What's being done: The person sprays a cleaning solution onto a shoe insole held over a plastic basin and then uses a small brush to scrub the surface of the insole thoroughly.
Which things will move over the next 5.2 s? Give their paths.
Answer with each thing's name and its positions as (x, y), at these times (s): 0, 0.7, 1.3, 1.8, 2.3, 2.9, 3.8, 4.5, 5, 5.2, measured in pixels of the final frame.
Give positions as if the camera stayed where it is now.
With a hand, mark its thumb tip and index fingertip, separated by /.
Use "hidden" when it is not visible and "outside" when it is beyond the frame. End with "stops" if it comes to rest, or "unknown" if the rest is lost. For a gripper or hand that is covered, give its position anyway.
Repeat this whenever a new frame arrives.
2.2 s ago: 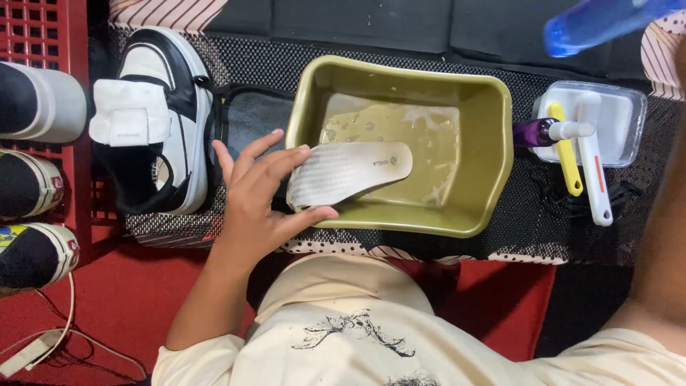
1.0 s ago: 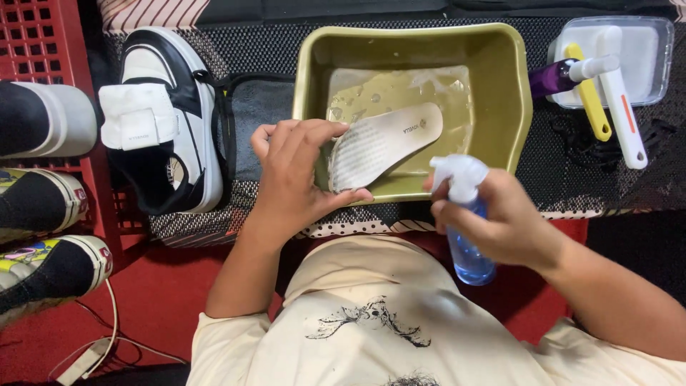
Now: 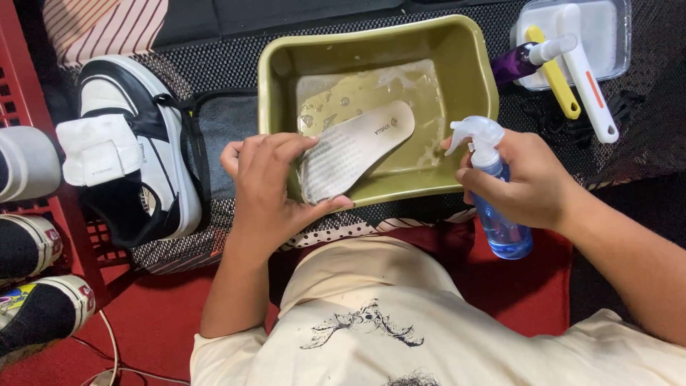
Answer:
white shoe insole: (356, 148) (351, 147) (343, 140) (361, 143) (348, 142) (353, 138) (361, 142) (369, 146) (365, 145) (360, 141)
blue spray bottle: (495, 195) (493, 214) (433, 225) (424, 228) (455, 224) (413, 228) (434, 221) (442, 218) (408, 226) (390, 235)
left hand: (356, 203)/(315, 139) (354, 202)/(310, 138) (339, 195)/(319, 158) (335, 196)/(317, 168) (329, 190)/(303, 160) (332, 191)/(306, 163) (337, 199)/(313, 168) (341, 201)/(314, 172) (340, 199)/(314, 168) (339, 195)/(314, 165)
right hand: (467, 178)/(455, 167) (464, 217)/(471, 170) (409, 231)/(409, 187) (401, 223)/(404, 200) (427, 224)/(442, 172) (386, 225)/(389, 185) (411, 209)/(417, 181) (426, 198)/(429, 177) (387, 211)/(386, 194) (362, 228)/(363, 215)

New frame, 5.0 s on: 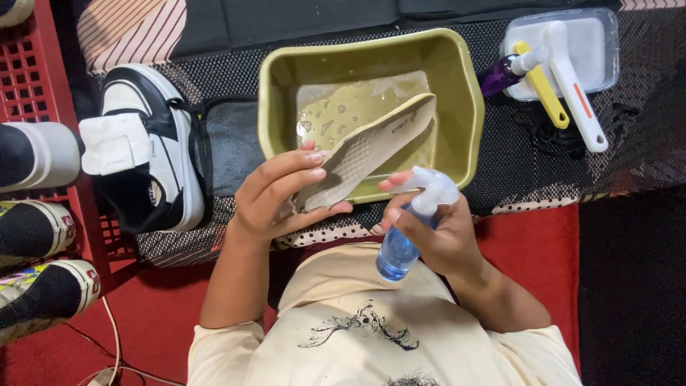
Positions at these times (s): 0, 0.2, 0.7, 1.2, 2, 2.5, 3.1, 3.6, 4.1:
white shoe insole: (370, 148) (365, 144) (364, 144) (337, 139) (332, 139) (332, 138) (334, 138) stops
blue spray bottle: (411, 227) (391, 237) (444, 218) (598, 193) outside outside outside stops
left hand: (345, 199)/(321, 168) (344, 196)/(321, 165) (340, 197)/(310, 166) (338, 183)/(298, 143) (329, 184)/(291, 141) (330, 184)/(292, 142) (333, 186)/(295, 143) (338, 192)/(304, 149) (337, 188)/(303, 148)
right hand: (390, 212)/(389, 196) (366, 229)/(367, 216) (434, 192)/(439, 178) (553, 184)/(598, 125) outside outside outside (447, 155)/(460, 130) (485, 149)/(496, 130)

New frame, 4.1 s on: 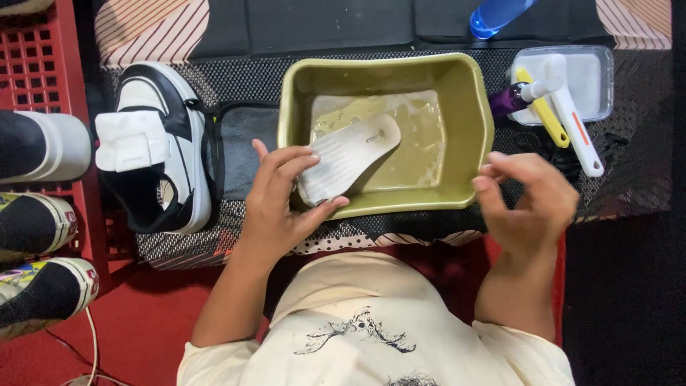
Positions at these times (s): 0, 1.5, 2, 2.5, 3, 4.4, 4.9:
white shoe insole: (348, 155) (379, 154) (384, 143) (386, 146) (382, 143) (393, 145) (391, 140)
white scrub brush with orange stripe: (571, 116) (582, 120) (594, 118) (601, 112) (597, 116) (424, 151) (433, 131)
left hand: (343, 200)/(316, 159) (327, 201)/(320, 198) (327, 184)/(330, 177) (331, 192)/(328, 187) (338, 202)/(344, 179) (374, 243)/(336, 181) (373, 245)/(338, 182)
right hand: (484, 171)/(496, 154) (593, 174)/(596, 128) (600, 174)/(605, 127) (596, 169)/(606, 127) (591, 165)/(601, 130) (456, 173)/(430, 158) (457, 163)/(436, 137)

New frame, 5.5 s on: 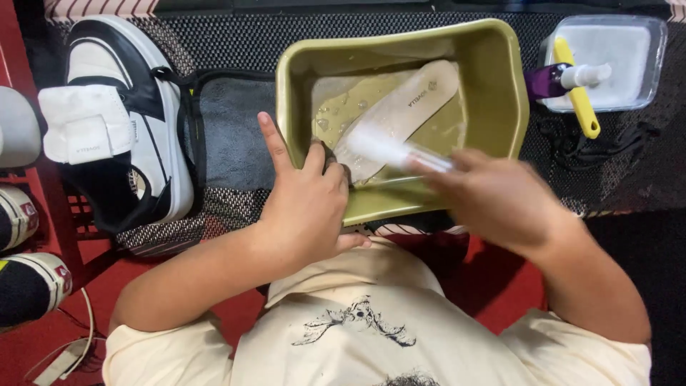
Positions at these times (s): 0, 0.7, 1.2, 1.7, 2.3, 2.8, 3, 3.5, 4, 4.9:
white shoe insole: (391, 120) (386, 123) (387, 123) (383, 124) (382, 123) (381, 121) (381, 123) (382, 127) (386, 125) (379, 128)
white scrub brush with orange stripe: (405, 155) (448, 108) (439, 116) (422, 134) (439, 116) (398, 148) (441, 117) (415, 137) (455, 115) (421, 139)
left hand: (366, 236)/(332, 167) (369, 242)/(332, 175) (372, 237)/(331, 175) (372, 217)/(330, 171) (369, 211)/(333, 169) (359, 217)/(340, 163) (355, 224)/(339, 161) (351, 221)/(342, 161) (349, 225)/(343, 164) (341, 218)/(341, 163)
right hand: (449, 177)/(417, 145) (479, 156)/(449, 128) (458, 157)/(441, 124) (447, 160)/(433, 128) (447, 158)/(434, 130) (421, 174)/(407, 146) (451, 158)/(435, 127) (439, 164)/(425, 134) (458, 155)/(452, 133) (440, 170)/(429, 143)

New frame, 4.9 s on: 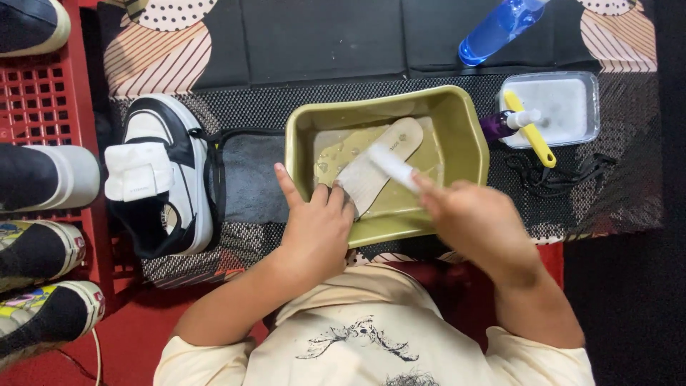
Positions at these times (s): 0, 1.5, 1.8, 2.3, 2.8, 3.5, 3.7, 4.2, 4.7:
white scrub brush with orange stripe: (409, 176) (398, 179) (408, 180) (437, 161) (424, 169) (431, 160) (435, 162) (404, 170) (441, 160)
left hand: (343, 248)/(342, 199) (360, 208)/(378, 186) (363, 204)/(377, 189) (369, 187)/(367, 179) (367, 187)/(367, 188) (365, 186)/(366, 184) (359, 189)/(365, 182) (363, 196)/(365, 178) (361, 196)/(369, 178)
right hand: (428, 202)/(417, 180) (429, 199)/(409, 175) (435, 201)/(420, 175) (444, 191)/(436, 166) (435, 191)/(425, 162) (439, 191)/(426, 164) (443, 188)/(431, 162) (425, 185)/(423, 177) (444, 184)/(436, 159)

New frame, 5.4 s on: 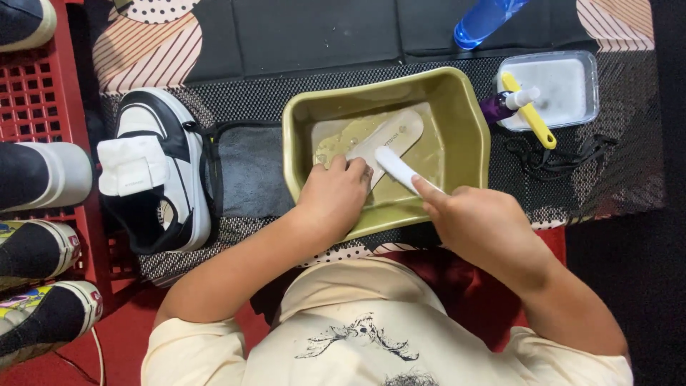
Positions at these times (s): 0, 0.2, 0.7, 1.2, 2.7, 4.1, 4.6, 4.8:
white scrub brush with orange stripe: (414, 179) (439, 163) (423, 158) (413, 158) (394, 163) (406, 164) (442, 155) (421, 167)
left hand: (356, 188)/(363, 171) (356, 188)/(363, 171) (350, 194)/(363, 172) (350, 197)/(362, 173) (341, 206)/(360, 172) (358, 187)/(362, 177) stops
right hand: (439, 199)/(423, 176) (454, 191)/(442, 172) (439, 180)/(429, 156) (426, 183)/(416, 161) (416, 182)/(407, 159) (424, 187)/(412, 158) (450, 180)/(441, 156) (441, 188)/(425, 161)

